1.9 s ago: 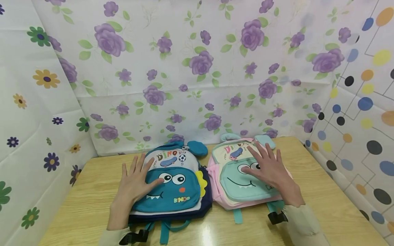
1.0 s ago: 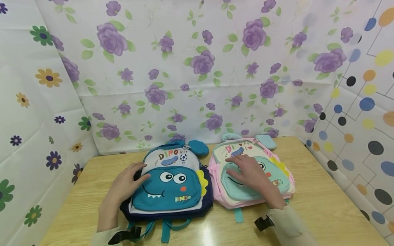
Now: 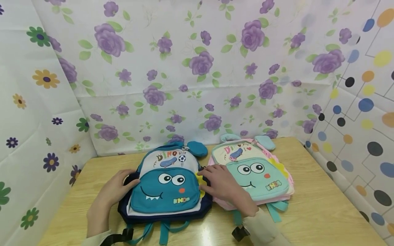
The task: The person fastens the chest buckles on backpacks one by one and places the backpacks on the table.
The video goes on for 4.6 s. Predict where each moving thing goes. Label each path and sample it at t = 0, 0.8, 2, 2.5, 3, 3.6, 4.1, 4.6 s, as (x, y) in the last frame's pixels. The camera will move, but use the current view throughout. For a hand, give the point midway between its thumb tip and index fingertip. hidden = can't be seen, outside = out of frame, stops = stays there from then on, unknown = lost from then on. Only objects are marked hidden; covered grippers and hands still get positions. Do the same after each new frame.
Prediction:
navy and teal dinosaur backpack: (168, 182) (167, 182) (166, 181) (166, 179) (165, 176) (165, 174) (168, 173) (171, 173)
left hand: (138, 173) (137, 175) (134, 165) (132, 161) (132, 157) (136, 153) (150, 156) (154, 156)
right hand: (196, 179) (194, 184) (193, 186) (193, 186) (192, 187) (186, 189) (185, 190) (193, 179)

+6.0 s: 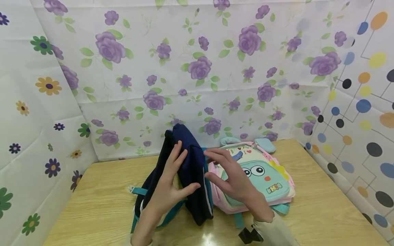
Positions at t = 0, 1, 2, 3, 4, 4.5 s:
navy and teal dinosaur backpack: (187, 174) (196, 173) stops
left hand: (189, 167) (205, 174) (176, 168) (145, 177) (148, 183) (146, 174)
right hand: (203, 163) (204, 160) (208, 157) (212, 156) (216, 152) (216, 154)

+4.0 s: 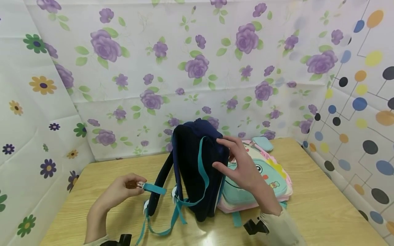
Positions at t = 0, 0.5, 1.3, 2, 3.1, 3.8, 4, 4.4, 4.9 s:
navy and teal dinosaur backpack: (198, 170) (196, 171) (191, 173) (183, 179) (168, 185) stops
left hand: (145, 183) (143, 174) (159, 183) (151, 183) (145, 185) (144, 181) (144, 182) (146, 181) (143, 179)
right hand: (214, 152) (213, 153) (210, 157) (205, 168) (194, 196) (194, 185) (190, 187) (180, 187) (168, 185)

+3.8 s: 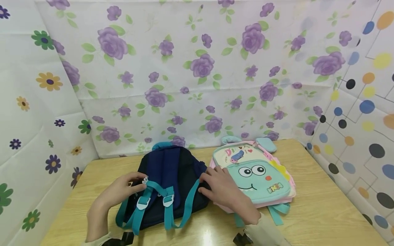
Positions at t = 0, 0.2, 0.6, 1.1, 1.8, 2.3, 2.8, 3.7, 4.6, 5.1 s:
left hand: (147, 179) (147, 180) (149, 179) (147, 177) (140, 173) (140, 174) (141, 175) (145, 177) (155, 180) (163, 180)
right hand: (197, 185) (193, 186) (183, 186) (171, 184) (156, 191) (157, 193) (157, 193) (167, 186) (171, 182) (176, 176)

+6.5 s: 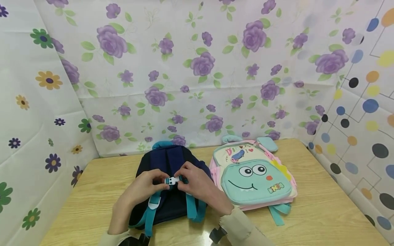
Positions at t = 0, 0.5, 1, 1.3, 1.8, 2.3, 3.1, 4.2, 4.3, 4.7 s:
left hand: (169, 182) (170, 182) (171, 185) (170, 191) (161, 195) (164, 191) (172, 183) (186, 184) (188, 184) (194, 184)
right hand: (175, 178) (175, 179) (175, 182) (174, 186) (178, 186) (179, 183) (195, 172) (219, 162) (222, 162) (230, 160)

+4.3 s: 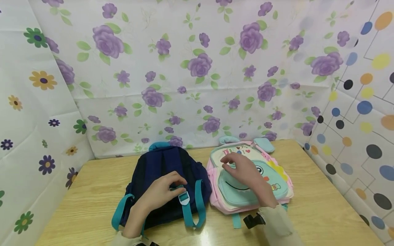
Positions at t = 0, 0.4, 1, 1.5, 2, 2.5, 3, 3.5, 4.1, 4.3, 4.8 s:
left hand: (185, 186) (192, 185) (204, 189) (216, 189) (220, 188) stops
right hand: (219, 163) (228, 161) (245, 157) (250, 157) (255, 157) (262, 160) (263, 161) (264, 163) (266, 161) (267, 159) (268, 154)

